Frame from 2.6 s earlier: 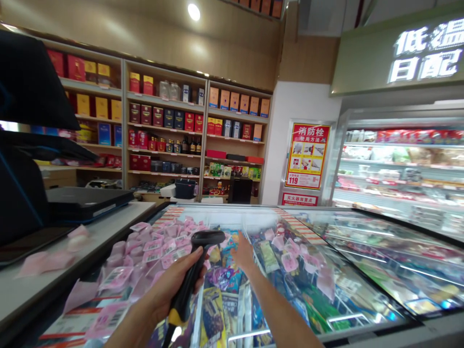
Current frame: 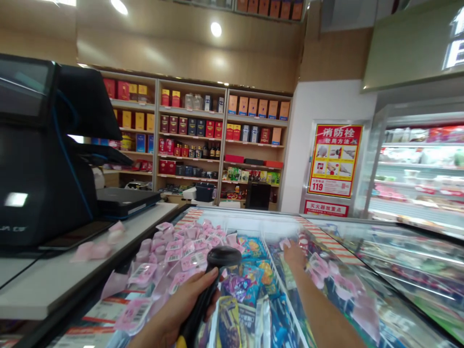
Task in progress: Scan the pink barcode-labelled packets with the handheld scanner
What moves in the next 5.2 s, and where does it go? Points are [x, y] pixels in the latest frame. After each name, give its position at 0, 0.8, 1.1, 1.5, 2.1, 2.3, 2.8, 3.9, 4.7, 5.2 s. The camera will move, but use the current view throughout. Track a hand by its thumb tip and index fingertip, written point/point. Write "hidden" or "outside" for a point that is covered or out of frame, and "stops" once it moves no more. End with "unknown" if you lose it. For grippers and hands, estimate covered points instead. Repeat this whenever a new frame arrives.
black and yellow handheld barcode scanner: [206, 293] [212, 297] [216, 301] [207, 297] [235, 309] [239, 314] [229, 310] [203, 296] [240, 302] [259, 303]
pink barcode-labelled packet: [285, 245] [267, 247] [263, 251] [253, 250] hidden hidden hidden hidden hidden hidden
pink barcode-labelled packet: hidden hidden hidden hidden hidden hidden [292, 266] [259, 252] hidden hidden
left hand: [217, 268]/[220, 282] [226, 268]/[228, 286] [229, 271]/[235, 286] [221, 268]/[228, 279] [248, 280]/[249, 297] [251, 284]/[257, 300] [243, 281]/[246, 300] [217, 268]/[223, 282] [252, 276]/[256, 292] [272, 276]/[277, 295]
right hand: [285, 243]/[285, 242] [268, 254]/[272, 237] [264, 256]/[269, 238] [252, 256]/[258, 238] [298, 269]/[297, 248] [311, 284]/[307, 258] [299, 274]/[296, 252] [261, 255]/[266, 240] [305, 263]/[305, 244] [304, 270]/[306, 252]

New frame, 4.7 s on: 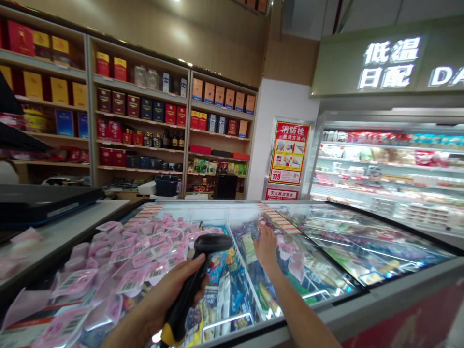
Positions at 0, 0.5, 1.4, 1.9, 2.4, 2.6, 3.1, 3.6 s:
black and yellow handheld barcode scanner: [193, 281] [211, 279] [181, 286] [172, 288] [150, 288] [156, 289] [188, 279] [184, 286]
pink barcode-labelled packet: hidden [257, 243] [236, 239] [228, 242] [206, 247] [202, 251] hidden hidden
pink barcode-labelled packet: hidden hidden hidden hidden hidden hidden [267, 237] [246, 240]
left hand: [206, 257]/[209, 270] [224, 253]/[228, 268] [194, 258]/[200, 273] [184, 259]/[195, 270] [167, 258]/[177, 265] [171, 259]/[182, 265] [198, 257]/[202, 268] [197, 261]/[201, 276]
right hand: [259, 240]/[260, 225] [258, 246]/[261, 231] [235, 245]/[241, 228] [227, 249]/[232, 229] [206, 256]/[209, 237] [205, 259]/[211, 236] [269, 236]/[268, 234] [253, 238]/[249, 240]

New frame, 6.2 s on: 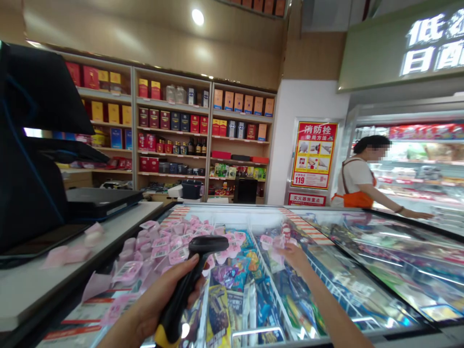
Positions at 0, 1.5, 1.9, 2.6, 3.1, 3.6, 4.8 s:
black and yellow handheld barcode scanner: [188, 284] [185, 283] [190, 283] [197, 285] [202, 284] [201, 282] [185, 276]
pink barcode-labelled packet: [278, 253] [241, 244] [245, 249] hidden hidden hidden hidden
pink barcode-labelled packet: [266, 242] [266, 242] [262, 240] [256, 236] [255, 236] [256, 235] [239, 236]
left hand: [198, 257]/[205, 269] [198, 256]/[204, 268] [204, 256]/[209, 267] [208, 259]/[219, 269] [211, 256]/[226, 267] [210, 254]/[223, 267] [194, 252]/[202, 262]
right hand: [280, 248]/[282, 245] [243, 252]/[243, 240] [257, 247]/[256, 230] [258, 242]/[258, 226] [255, 240]/[258, 223] [256, 240]/[259, 224] [250, 237]/[251, 235]

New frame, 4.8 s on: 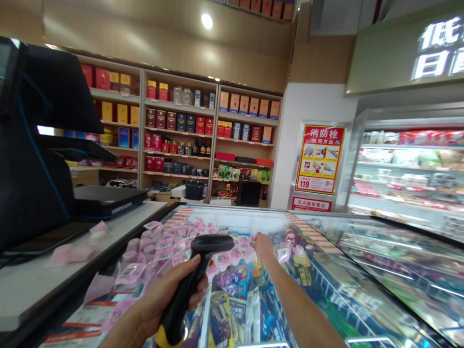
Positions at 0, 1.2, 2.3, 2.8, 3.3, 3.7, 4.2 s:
black and yellow handheld barcode scanner: [191, 284] [206, 294] [217, 288] [215, 288] [206, 280] [211, 283] [213, 287]
pink barcode-labelled packet: [283, 253] [277, 255] [262, 250] [264, 251] hidden hidden hidden
small pink jelly cup: hidden hidden hidden hidden [290, 246] [288, 249] [273, 250]
left hand: [200, 259]/[208, 269] [216, 265]/[223, 281] [226, 260]/[235, 275] [226, 260]/[233, 274] [214, 260]/[221, 271] [220, 260]/[227, 272] [221, 263]/[233, 274]
right hand: [255, 243]/[256, 240] [283, 257]/[281, 254] [264, 249]/[264, 253] [266, 250]/[268, 254] unknown

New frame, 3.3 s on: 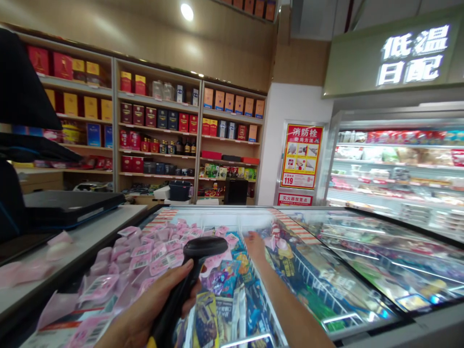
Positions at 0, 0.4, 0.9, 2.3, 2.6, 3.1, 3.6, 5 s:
black and yellow handheld barcode scanner: [184, 286] [189, 289] [191, 293] [184, 292] [189, 287] [202, 285] [188, 293] [175, 305]
small pink jelly cup: [270, 243] [269, 245] [254, 248] [245, 246] [242, 247] [242, 247] [242, 247] hidden
small round pink jelly cup: [282, 245] [282, 245] [282, 245] [282, 245] [276, 243] [265, 240] [272, 243] hidden
left hand: [193, 264]/[201, 274] [199, 264]/[207, 275] [200, 267]/[213, 277] [192, 267]/[203, 278] [195, 267]/[205, 279] [208, 268]/[217, 281] [193, 271]/[203, 287] [180, 280]/[195, 292]

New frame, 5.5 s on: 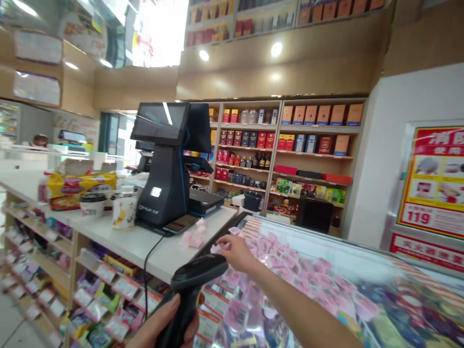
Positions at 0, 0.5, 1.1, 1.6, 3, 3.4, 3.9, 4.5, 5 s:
black and yellow handheld barcode scanner: [185, 305] [256, 313] [340, 322] [355, 320] [329, 312] [328, 316] [329, 296] [344, 326] [348, 322]
pink barcode-labelled packet: hidden hidden [366, 300] [368, 292] [443, 317] [452, 320] stops
pink barcode-labelled packet: hidden hidden hidden hidden hidden [340, 278] [338, 276] [358, 282] [392, 297]
right hand: [221, 252]/[218, 244] [200, 263]/[192, 257] [375, 301]/[378, 286] [375, 306]/[366, 287] [441, 325]/[453, 323] [353, 287]/[351, 276] [342, 285]/[341, 272] [363, 292]/[364, 278] [395, 306]/[401, 299]

